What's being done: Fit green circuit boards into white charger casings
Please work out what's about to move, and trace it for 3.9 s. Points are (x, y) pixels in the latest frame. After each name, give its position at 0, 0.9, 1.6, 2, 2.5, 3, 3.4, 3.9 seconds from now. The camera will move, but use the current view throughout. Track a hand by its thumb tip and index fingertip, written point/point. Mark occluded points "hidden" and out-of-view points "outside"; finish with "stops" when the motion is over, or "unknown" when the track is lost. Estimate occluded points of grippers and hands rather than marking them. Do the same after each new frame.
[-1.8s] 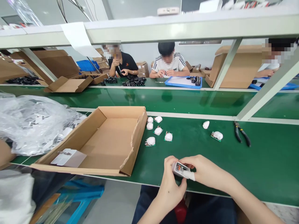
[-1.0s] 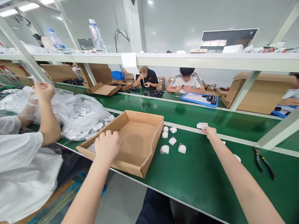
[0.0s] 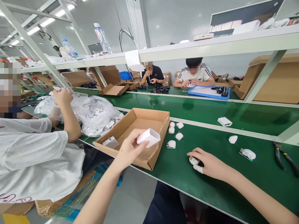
white charger casing: (149, 138) (192, 178) (199, 204) (199, 206) (199, 206) (200, 201) (201, 205) (201, 206)
green circuit board with white pad: (194, 161) (222, 182) (218, 215) (220, 212) (216, 209) (210, 192) (211, 197) (212, 197)
left hand: (145, 137)/(147, 130) (192, 188)/(196, 175) (196, 218)/(195, 202) (195, 217)/(196, 203) (193, 216)/(197, 204) (193, 207)/(199, 194) (191, 210)/(195, 196) (193, 210)/(197, 196)
right hand: (195, 165)/(187, 157) (225, 195)/(215, 171) outside/(212, 202) outside/(210, 199) outside/(209, 197) (210, 213)/(202, 181) (213, 221)/(201, 186) (214, 220)/(202, 186)

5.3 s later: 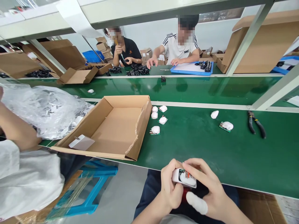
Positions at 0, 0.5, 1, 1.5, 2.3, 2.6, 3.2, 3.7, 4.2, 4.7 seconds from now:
white charger casing: (184, 178) (185, 179) (188, 180) (187, 183) (184, 180) (187, 180) (196, 188) (193, 182) (194, 179) (192, 176)
green circuit board with white pad: (186, 177) (191, 181) (188, 182) (188, 186) (183, 183) (187, 185) (195, 191) (193, 184) (193, 182) (192, 178)
left hand: (183, 184)/(182, 179) (187, 181)/(189, 175) (191, 188)/(196, 175) (190, 191)/(189, 179) (176, 187)/(185, 176) (173, 189)/(186, 167) (197, 214)/(203, 176) (191, 194)/(200, 173) (190, 180)/(199, 169) (184, 176)/(193, 162)
right hand: (189, 192)/(183, 167) (198, 179)/(182, 161) (189, 182)/(187, 162) (190, 189)/(184, 170) (190, 188)/(182, 166) (196, 186)/(182, 174) (190, 179)/(187, 185) (189, 177)/(186, 178) (192, 176)/(187, 168) (200, 170)/(191, 169)

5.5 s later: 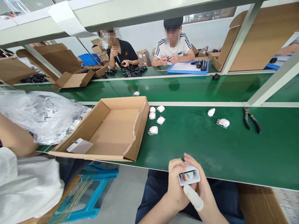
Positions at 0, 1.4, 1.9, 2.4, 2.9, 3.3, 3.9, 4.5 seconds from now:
white charger casing: (189, 176) (175, 166) (174, 163) (174, 168) (174, 161) (180, 163) (180, 166) (179, 163)
green circuit board with white pad: (188, 177) (170, 171) (168, 168) (162, 180) (164, 167) (170, 167) (175, 167) (174, 163)
left hand: (193, 178)/(186, 170) (172, 166)/(167, 168) (172, 166)/(164, 163) (177, 181)/(154, 171) (177, 169)/(157, 161) (181, 181)/(167, 157) (178, 189)/(181, 161) (175, 180)/(179, 149)
right hand: (184, 184)/(185, 161) (214, 121)/(223, 124) (210, 107)/(215, 104) unknown

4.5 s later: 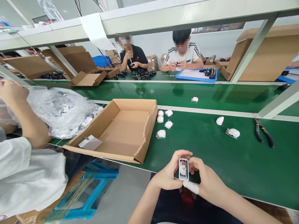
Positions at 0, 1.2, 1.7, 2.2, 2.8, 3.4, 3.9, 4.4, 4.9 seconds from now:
white charger casing: (184, 169) (239, 104) stops
white charger casing: (91, 143) (91, 143) (91, 143) (93, 143) (142, 144) (177, 170) (177, 168) (182, 173) (185, 180)
green circuit board with white pad: (195, 100) (195, 100) (202, 102) (203, 146) (204, 148) (202, 151) (199, 155) (214, 189) (201, 198)
left hand: (184, 187)/(190, 156) (172, 156)/(179, 154) (175, 175)/(180, 171) (102, 131)/(98, 130) (141, 153)/(134, 149) (185, 175)/(182, 157) (190, 179)/(174, 161) (185, 175)/(177, 173) (188, 180)/(179, 184)
right hand: (185, 179)/(186, 167) (212, 102)/(215, 98) (207, 106)/(208, 103) (201, 144)/(201, 133) (198, 146)/(197, 137) (198, 148)/(196, 139) (195, 151)/(193, 136) (210, 194)/(216, 173) (202, 207)/(207, 189)

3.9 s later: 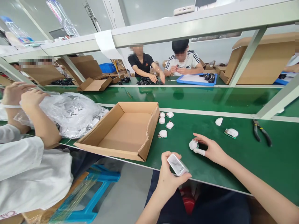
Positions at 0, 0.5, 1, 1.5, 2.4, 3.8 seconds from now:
white charger casing: (178, 165) (182, 170) (185, 175) (185, 175) (185, 171) (184, 169)
green circuit board with white pad: (194, 145) (206, 171) (196, 183) (196, 181) (195, 171) (192, 165)
left hand: (189, 174)/(175, 157) (185, 170)/(177, 168) (187, 174)/(179, 177) (186, 173)/(178, 177) (187, 173)/(180, 172) (187, 169)/(179, 160)
right hand: (195, 149)/(192, 135) (206, 183)/(212, 165) (199, 195)/(202, 177) (198, 192)/(202, 176) (196, 184)/(201, 167) (199, 172)/(198, 161)

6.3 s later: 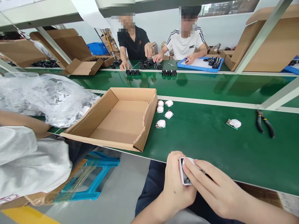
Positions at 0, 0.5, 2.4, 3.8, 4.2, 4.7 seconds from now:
white charger casing: (186, 171) (184, 176) (208, 96) (212, 87) stops
green circuit board with white pad: (185, 174) (179, 186) hidden hidden hidden hidden
small white putty pad: (189, 162) (222, 110) hidden (215, 110) (215, 110) hidden
shallow cardboard tray: (120, 118) (120, 118) hidden outside outside outside
left hand: (192, 173)/(188, 164) (186, 187)/(182, 172) unknown
right hand: (201, 185)/(186, 171) (225, 115)/(220, 107) (212, 93)/(216, 91) unknown

